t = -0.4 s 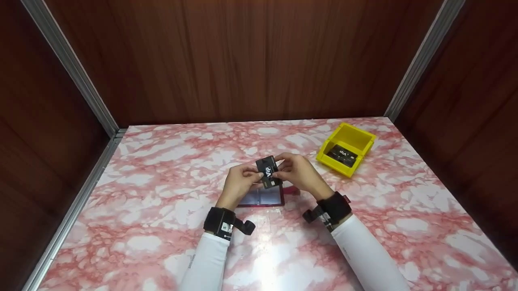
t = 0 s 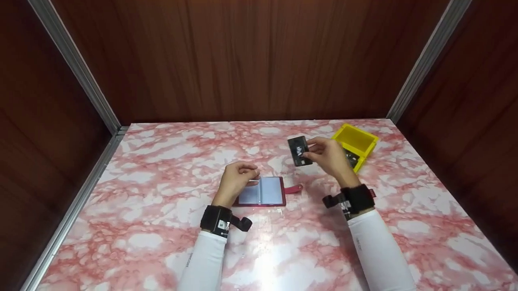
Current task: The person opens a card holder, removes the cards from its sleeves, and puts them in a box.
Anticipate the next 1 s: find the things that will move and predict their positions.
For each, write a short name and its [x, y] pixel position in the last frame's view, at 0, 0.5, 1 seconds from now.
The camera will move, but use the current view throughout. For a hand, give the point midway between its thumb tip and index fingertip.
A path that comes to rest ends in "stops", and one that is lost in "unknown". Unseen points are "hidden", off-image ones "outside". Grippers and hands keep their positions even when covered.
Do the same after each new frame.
black VIP card: [299, 151] [340, 138] [341, 151]
right hand: [308, 147] [349, 135] [353, 147]

